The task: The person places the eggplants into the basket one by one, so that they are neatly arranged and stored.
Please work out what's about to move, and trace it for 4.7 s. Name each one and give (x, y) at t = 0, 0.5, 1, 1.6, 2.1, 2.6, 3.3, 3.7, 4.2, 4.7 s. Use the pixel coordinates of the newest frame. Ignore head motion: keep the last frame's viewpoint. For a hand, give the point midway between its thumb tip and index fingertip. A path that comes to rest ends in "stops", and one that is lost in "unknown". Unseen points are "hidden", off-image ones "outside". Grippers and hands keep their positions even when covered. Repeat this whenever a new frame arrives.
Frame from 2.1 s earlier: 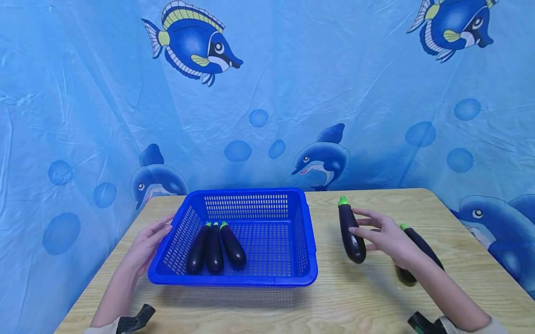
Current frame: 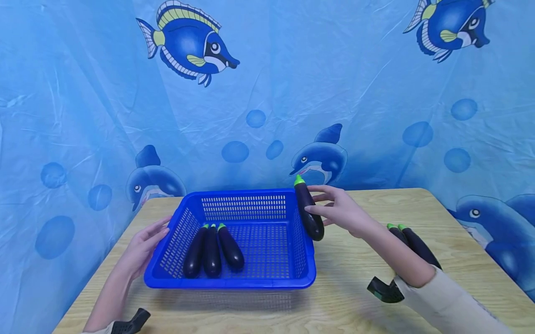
dark purple eggplant with green stem: (308, 210) (298, 207) (287, 206) (272, 207) (261, 213) (253, 223) (247, 230) (245, 236) (240, 245) (241, 247)
right hand: (311, 197) (299, 196) (289, 195) (273, 195) (260, 203) (250, 214) (246, 220) (243, 229) (240, 236) (239, 238)

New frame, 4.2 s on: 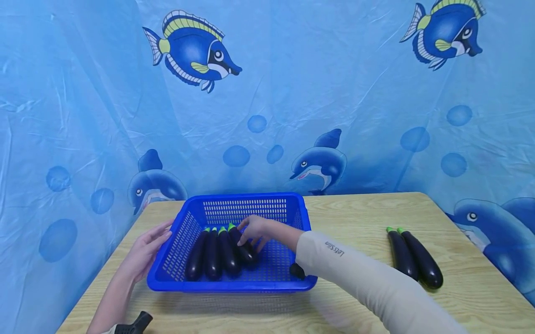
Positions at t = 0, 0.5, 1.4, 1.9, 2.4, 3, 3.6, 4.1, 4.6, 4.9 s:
right hand: (241, 239) (240, 241) (242, 229) (244, 218) (243, 219) (251, 217) (270, 214) (286, 213) (300, 215) (309, 214)

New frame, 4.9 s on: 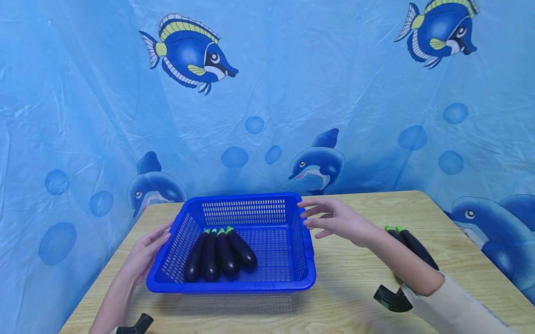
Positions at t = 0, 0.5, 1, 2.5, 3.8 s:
right hand: (305, 213) (321, 214) (339, 215) (400, 215) (424, 225)

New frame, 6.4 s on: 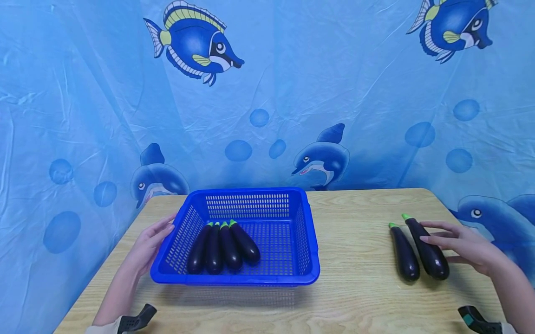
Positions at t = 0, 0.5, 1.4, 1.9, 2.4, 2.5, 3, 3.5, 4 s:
dark purple eggplant with green stem: (427, 248) (420, 246) (401, 248) (396, 247) (386, 243) (382, 242) (368, 234) (357, 227) (343, 220)
right hand: (426, 231) (420, 228) (403, 229) (397, 229) (388, 224) (385, 223) (370, 216) (355, 210) (341, 203)

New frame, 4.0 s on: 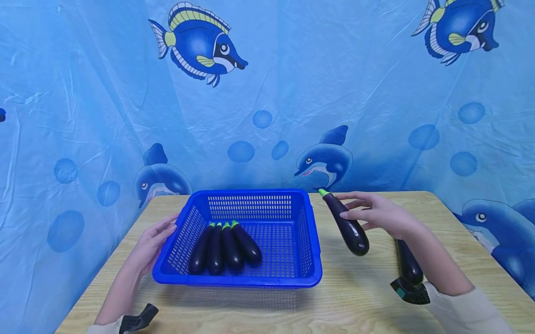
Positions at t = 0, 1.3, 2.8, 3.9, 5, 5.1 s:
dark purple eggplant with green stem: (345, 223) (313, 216) (278, 221) (265, 232) (264, 243) (264, 243)
right hand: (343, 206) (309, 200) (273, 207) (261, 221) (260, 232) (260, 233)

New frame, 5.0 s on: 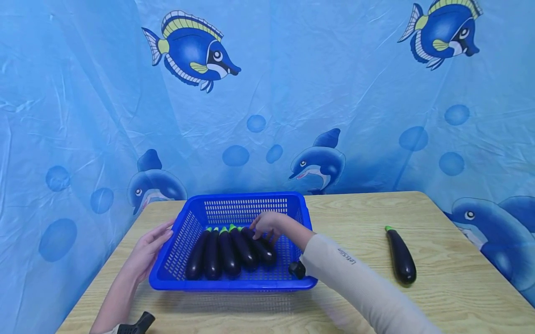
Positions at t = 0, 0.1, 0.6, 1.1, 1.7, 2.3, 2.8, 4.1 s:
right hand: (256, 235) (255, 235) (256, 235) (257, 227) (256, 220) (259, 217) (262, 218) (294, 218)

